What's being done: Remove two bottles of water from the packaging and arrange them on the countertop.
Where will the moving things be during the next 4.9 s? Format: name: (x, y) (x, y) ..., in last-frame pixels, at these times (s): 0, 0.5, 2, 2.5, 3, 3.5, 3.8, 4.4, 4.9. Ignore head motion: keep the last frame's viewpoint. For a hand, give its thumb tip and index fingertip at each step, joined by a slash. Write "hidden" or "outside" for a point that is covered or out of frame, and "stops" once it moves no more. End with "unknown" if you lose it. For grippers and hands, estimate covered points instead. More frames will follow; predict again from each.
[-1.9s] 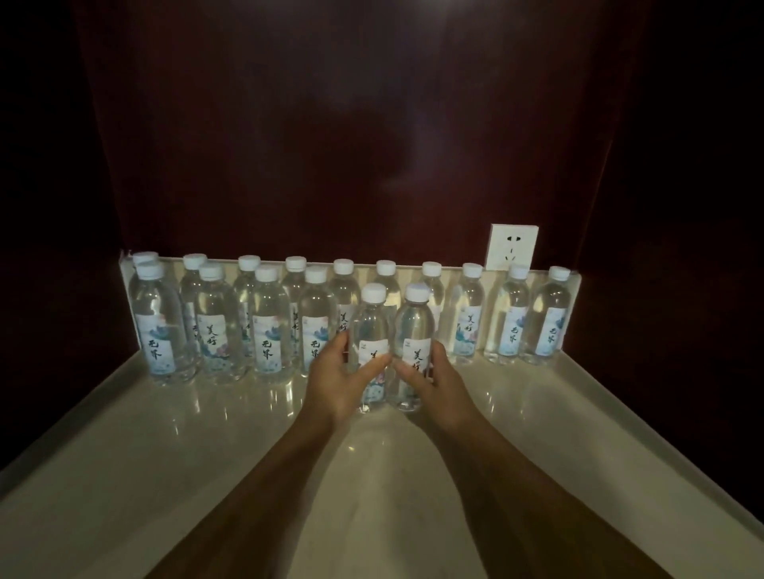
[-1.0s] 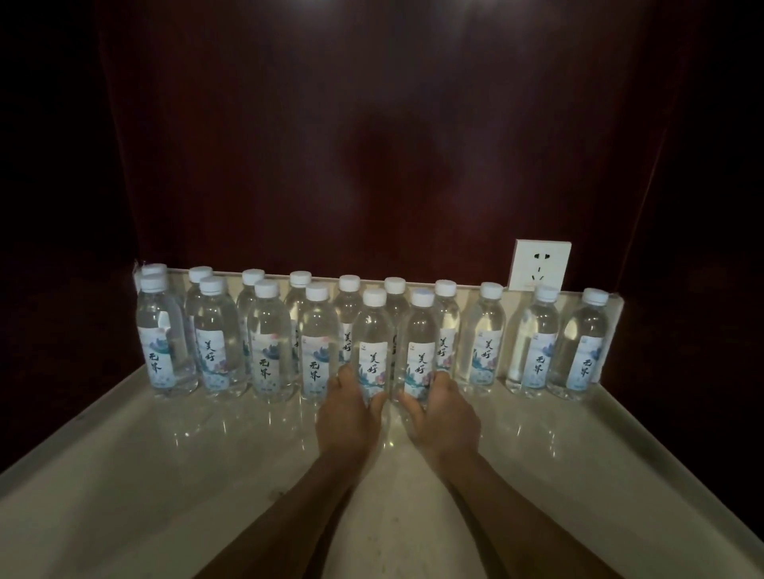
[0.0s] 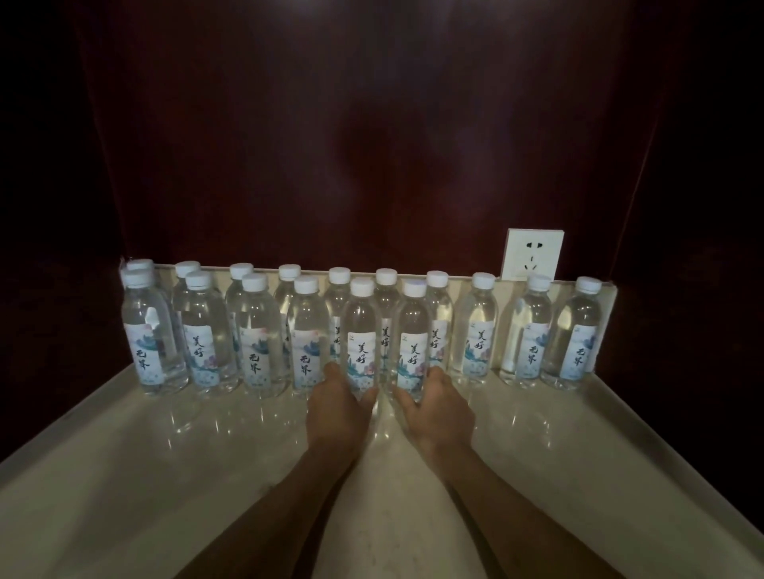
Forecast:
left hand: (374, 381)/(342, 366) (375, 383)/(349, 376) (385, 398)/(353, 376) (286, 457)/(276, 434) unknown
right hand: (397, 380)/(425, 376) (399, 382)/(428, 377) (398, 392)/(424, 381) (313, 447)/(317, 445) unknown

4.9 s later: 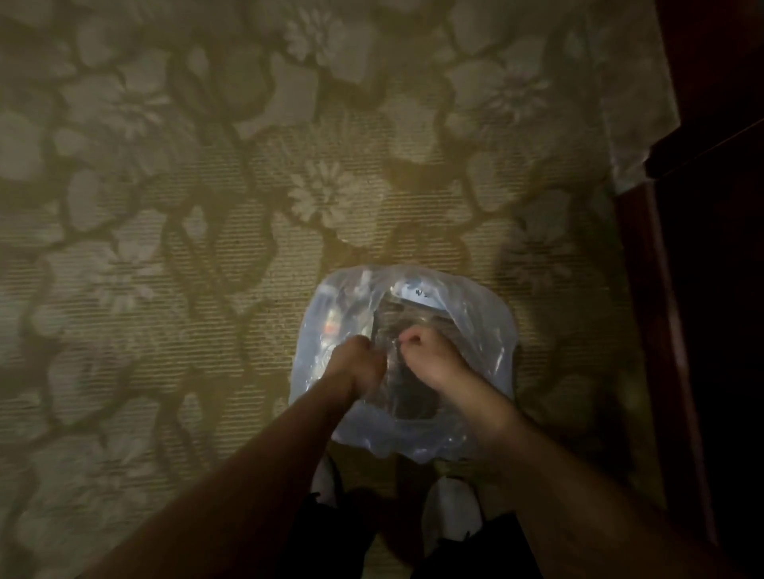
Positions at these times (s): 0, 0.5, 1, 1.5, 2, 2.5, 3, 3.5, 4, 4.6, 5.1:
clear water bottle with white cap: (356, 304) (355, 315) (365, 326) (384, 351) (441, 435) hidden hidden hidden hidden hidden hidden
clear water bottle with white cap: (420, 294) (413, 294) (401, 306) (404, 317) (516, 431) hidden hidden hidden hidden hidden hidden
left hand: (377, 352)/(377, 362) (377, 340)/(365, 338) (388, 341)/(375, 354) (392, 325)/(410, 340) (404, 374)/(453, 393) unknown
right hand: (402, 344)/(392, 346) (397, 315)/(414, 292) (397, 328)/(425, 296) (390, 322)/(411, 316) (504, 395)/(490, 409) unknown

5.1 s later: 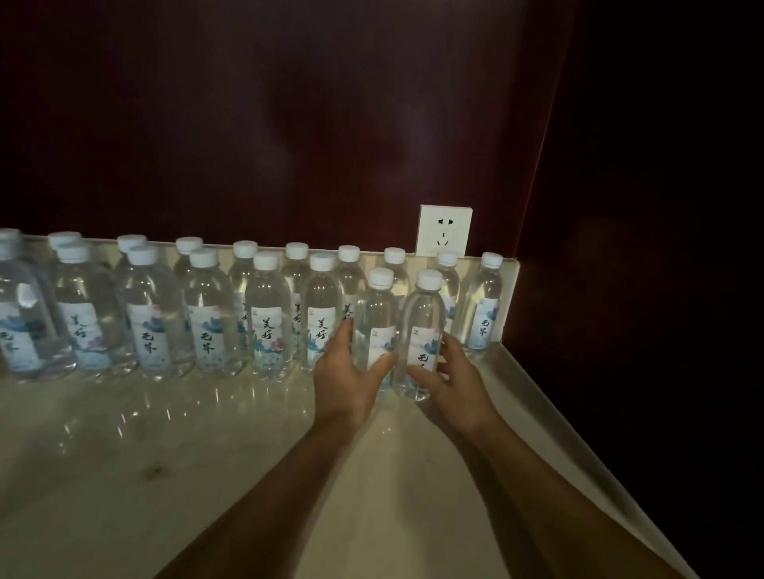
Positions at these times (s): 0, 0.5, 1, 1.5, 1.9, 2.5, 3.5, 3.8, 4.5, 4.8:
clear water bottle with white cap: (376, 335) (379, 321) (377, 315) (376, 314) (375, 314) (375, 314) (375, 314) (375, 314) (368, 327) (368, 327)
clear water bottle with white cap: (421, 335) (415, 320) (420, 316) (421, 315) (421, 315) (422, 315) (421, 315) (420, 314) (419, 325) (419, 325)
left hand: (400, 354)/(363, 318) (397, 352)/(357, 329) (388, 350)/(357, 336) (384, 349)/(361, 340) (383, 354)/(353, 335) (384, 355)/(354, 337) (378, 359)/(358, 343) (381, 359)/(361, 345) (213, 443)/(204, 421) outside
right hand: (410, 366)/(420, 336) (405, 349)/(424, 323) (411, 345)/(425, 336) (408, 350)/(429, 339) (406, 352)/(428, 342) (408, 349)/(428, 343) (409, 347)/(429, 342) (409, 348)/(431, 343) (364, 369)/(391, 365) outside

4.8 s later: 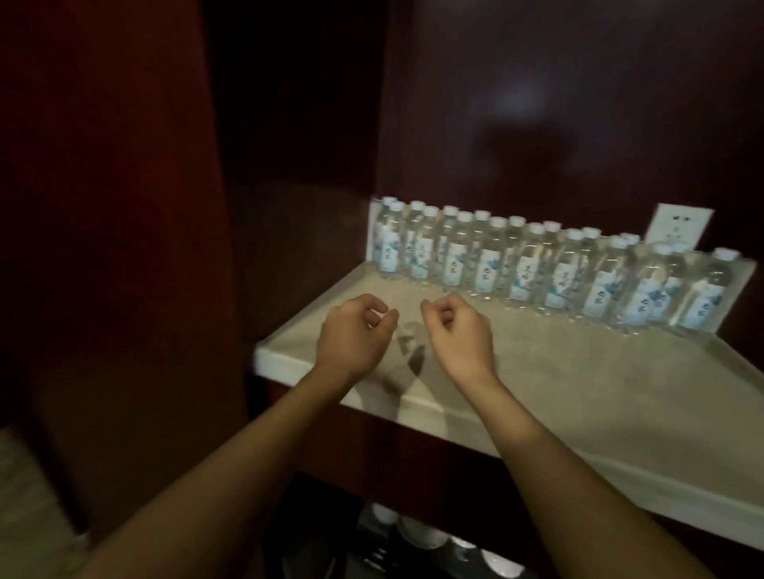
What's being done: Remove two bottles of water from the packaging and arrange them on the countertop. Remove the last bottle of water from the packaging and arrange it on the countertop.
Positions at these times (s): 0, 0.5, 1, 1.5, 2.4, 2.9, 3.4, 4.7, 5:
clear water bottle with white cap: hidden hidden hidden hidden hidden outside outside outside (1, 292)
left hand: (395, 310)/(388, 313) outside outside outside outside outside outside outside outside/(9, 291)
right hand: (424, 301)/(425, 313) (18, 415)/(32, 451) outside outside outside outside outside outside outside/(21, 318)

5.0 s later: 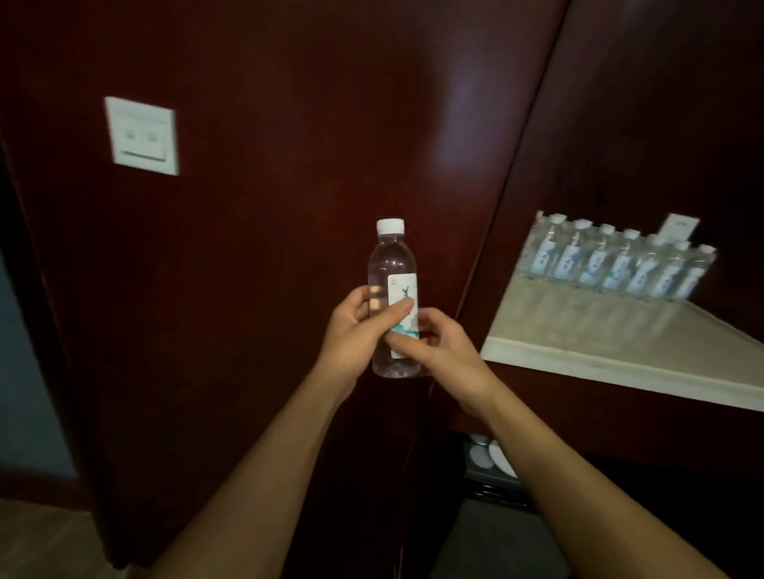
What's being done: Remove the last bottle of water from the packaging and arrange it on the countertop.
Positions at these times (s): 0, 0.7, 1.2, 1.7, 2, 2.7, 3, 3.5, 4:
clear water bottle with white cap: (394, 298) (741, 289) outside (740, 294) (715, 293) (693, 279) stops
left hand: (407, 311)/(399, 297) (763, 298)/(732, 277) outside (754, 299)/(736, 283) (728, 298)/(715, 286) (697, 293)/(689, 287) (703, 291)/(690, 289) (696, 294)/(687, 292) (702, 293)/(695, 288)
right hand: (389, 338)/(396, 321) (726, 322)/(727, 302) (757, 322)/outside (726, 312)/(732, 301) (702, 309)/(707, 300) (685, 297)/(685, 289) (684, 298)/(684, 291) (691, 292)/(682, 295) (680, 295)/(683, 292)

